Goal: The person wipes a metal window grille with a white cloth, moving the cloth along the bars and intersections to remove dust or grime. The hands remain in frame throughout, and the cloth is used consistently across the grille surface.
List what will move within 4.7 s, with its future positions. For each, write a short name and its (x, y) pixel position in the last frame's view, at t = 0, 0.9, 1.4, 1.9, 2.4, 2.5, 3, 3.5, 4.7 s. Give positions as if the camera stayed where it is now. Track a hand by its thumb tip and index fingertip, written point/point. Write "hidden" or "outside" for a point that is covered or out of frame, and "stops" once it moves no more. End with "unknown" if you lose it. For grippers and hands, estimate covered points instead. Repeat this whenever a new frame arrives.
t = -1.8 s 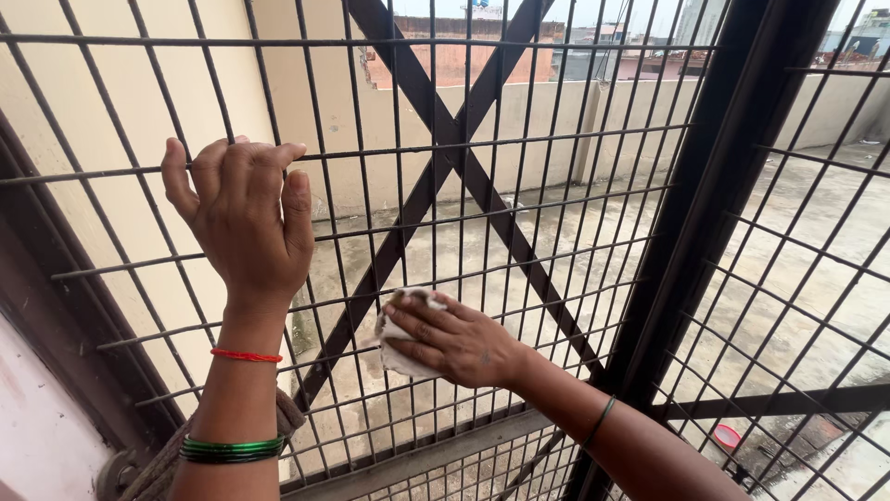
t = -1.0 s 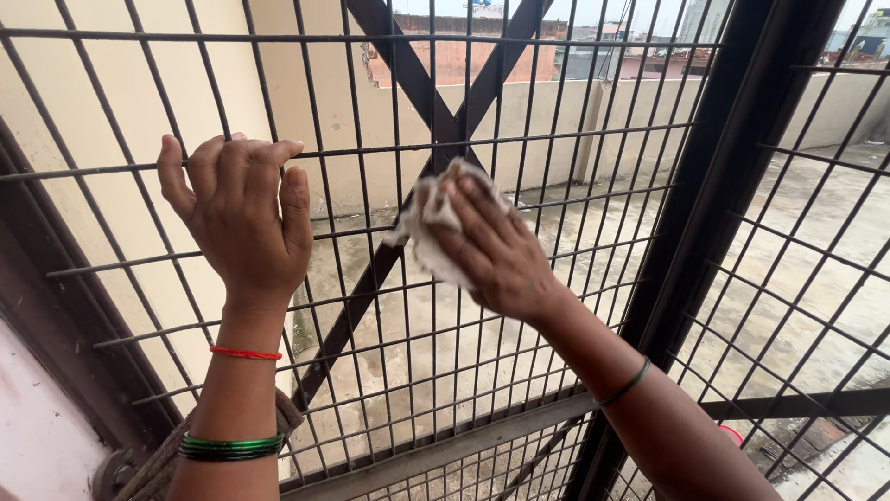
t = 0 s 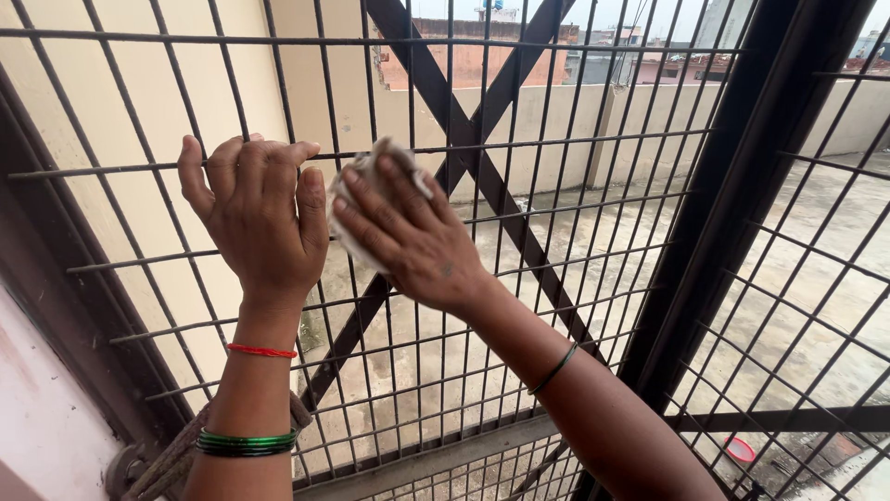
white cloth: (375, 202) (381, 326) (402, 317) (458, 147) (530, 186) (519, 181) (481, 195) (368, 347) (440, 260)
right hand: (368, 240)/(339, 203) (408, 332)/(377, 302) (405, 343)/(374, 323) (439, 174)/(432, 137) (508, 218)/(511, 179) (493, 209)/(500, 165) (462, 220)/(464, 189) (387, 351)/(348, 331) (428, 284)/(416, 256)

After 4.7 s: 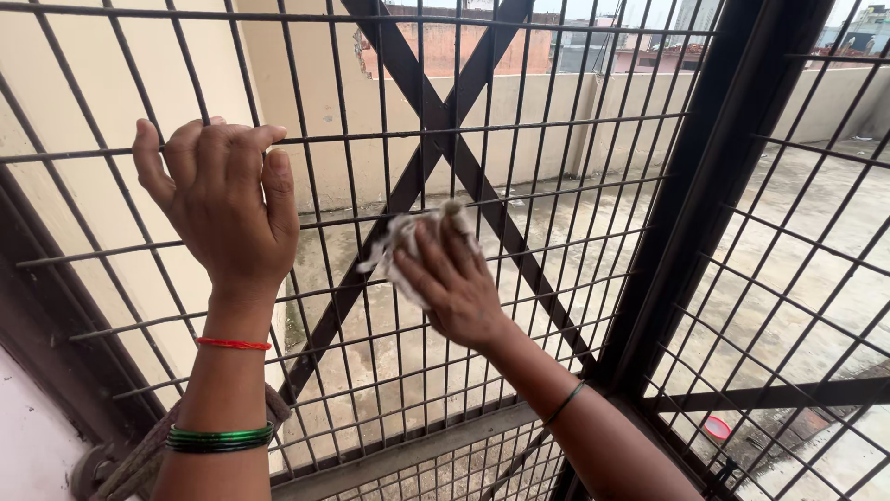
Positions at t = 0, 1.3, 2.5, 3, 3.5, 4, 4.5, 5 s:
white cloth: (420, 250) (388, 144) (347, 358) (287, 377) (307, 148) (313, 165) (426, 283) (420, 201)
left hand: (270, 153)/(277, 148) (271, 156)/(278, 148) (293, 368)/(246, 318) (271, 374)/(299, 347) (374, 160)/(337, 91) (309, 194)/(304, 126) (430, 298)/(450, 262) (438, 236)/(464, 188)
right hand: (408, 275)/(395, 247) (361, 191)/(345, 143) (364, 398)/(327, 361) (340, 452)/(321, 391) (447, 191)/(469, 135) (459, 188)/(479, 146) (469, 189)/(479, 147) (472, 189)/(478, 148)

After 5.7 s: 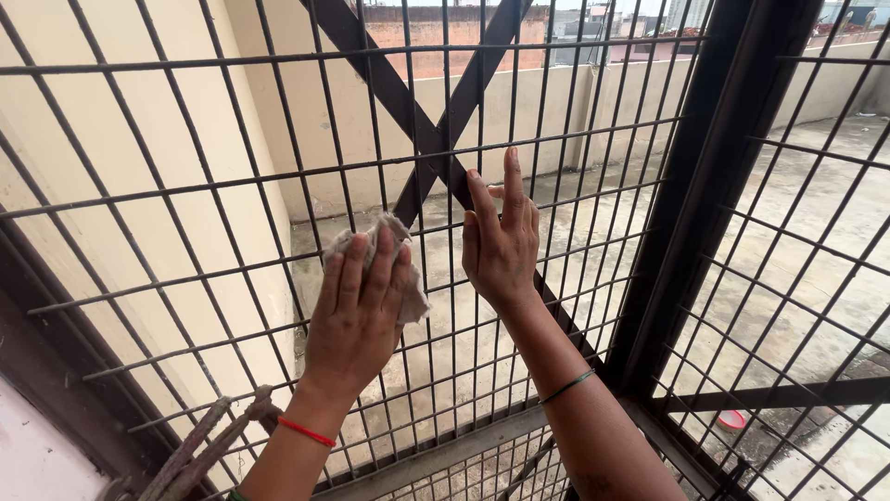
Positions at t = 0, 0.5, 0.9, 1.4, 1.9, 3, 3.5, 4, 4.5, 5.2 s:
white cloth: (378, 267) (271, 185) (384, 326) (351, 317) (340, 181) (432, 298) (417, 168) (323, 206) (424, 333) (385, 301)
left hand: (402, 294)/(407, 246) (339, 225)/(319, 174) (386, 352)/(401, 311) (382, 334)/(384, 291) (326, 189)/(336, 140) (439, 321)/(450, 285) (433, 195)/(436, 141) (363, 254)/(359, 210) (418, 363)/(436, 328) (375, 333)/(390, 306)

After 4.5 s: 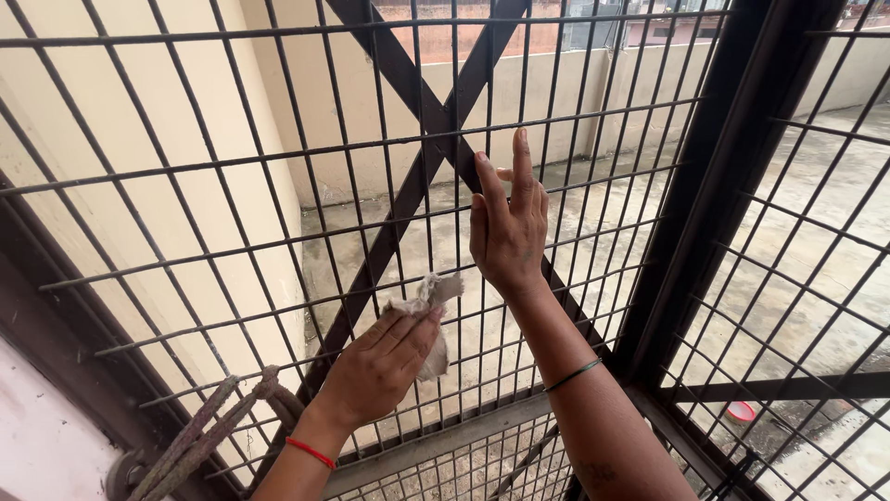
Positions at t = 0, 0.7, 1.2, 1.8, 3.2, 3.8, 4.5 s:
white cloth: (424, 320) (385, 288) (337, 292) (387, 292) (426, 389) (432, 111) (418, 231)
left hand: (417, 351)/(436, 315) (374, 319)/(390, 292) (379, 330)/(380, 279) (395, 262)/(395, 209) (403, 354)/(393, 357) outside outside
right hand: (479, 192)/(477, 154) (475, 193)/(476, 155) (478, 191)/(479, 153) (477, 192)/(476, 155) (433, 345)/(420, 353) (409, 149)/(383, 111) (414, 250)/(389, 199)

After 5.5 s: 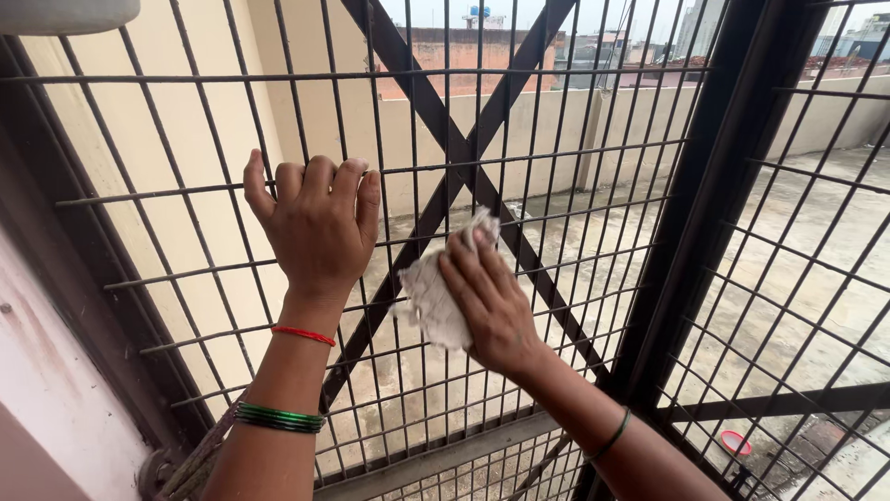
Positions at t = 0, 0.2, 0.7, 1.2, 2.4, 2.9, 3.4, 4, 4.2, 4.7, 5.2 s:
white cloth: (445, 285) (464, 133) (442, 259) (455, 322) (408, 205) (450, 167) (373, 325) (380, 329) (462, 201) (388, 329) (447, 310)
left hand: (368, 171)/(357, 170) (368, 173)/(359, 170) (366, 171)/(360, 172) (368, 171)/(361, 175) (370, 184)/(358, 161) (367, 194)/(352, 157) (371, 188)/(367, 164) stops
right hand: (437, 306)/(443, 254) (448, 165)/(448, 106) (441, 284)/(442, 231) (451, 346)/(449, 298) (374, 240)/(379, 187) (432, 198)/(453, 141) (386, 339)/(353, 306) (387, 352)/(361, 314) (444, 237)/(451, 188) (390, 341)/(374, 299) (439, 336)/(435, 291)

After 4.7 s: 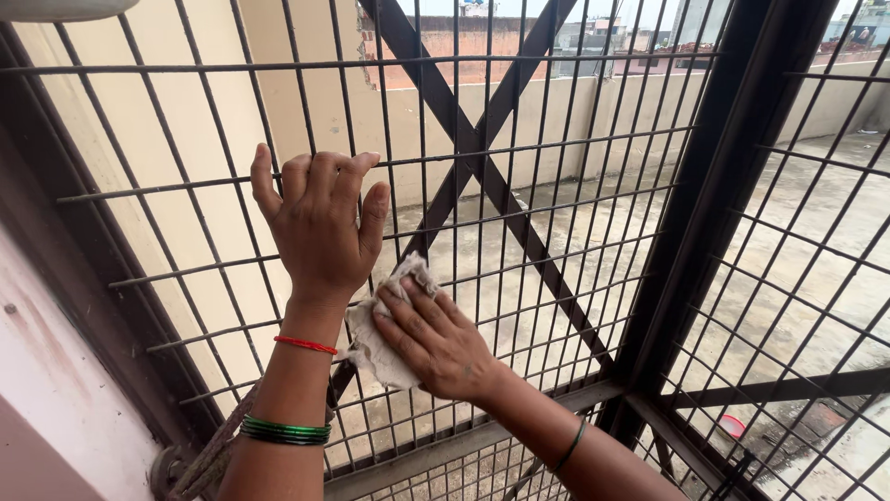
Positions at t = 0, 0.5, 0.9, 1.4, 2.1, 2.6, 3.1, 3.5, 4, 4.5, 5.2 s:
white cloth: (392, 324) (450, 304) (480, 216) (431, 330) (410, 301) (395, 223) (498, 145) (436, 349) (436, 208) (551, 169) (522, 208)
right hand: (394, 337)/(379, 295) (442, 331)/(438, 286) (462, 212)/(495, 165) (412, 346)/(416, 300) (399, 325)/(383, 287) (350, 270)/(354, 220) (463, 183)/(466, 137) (435, 363)/(416, 327) (386, 233)/(399, 186) (523, 180)/(542, 142) (500, 222)/(516, 182)

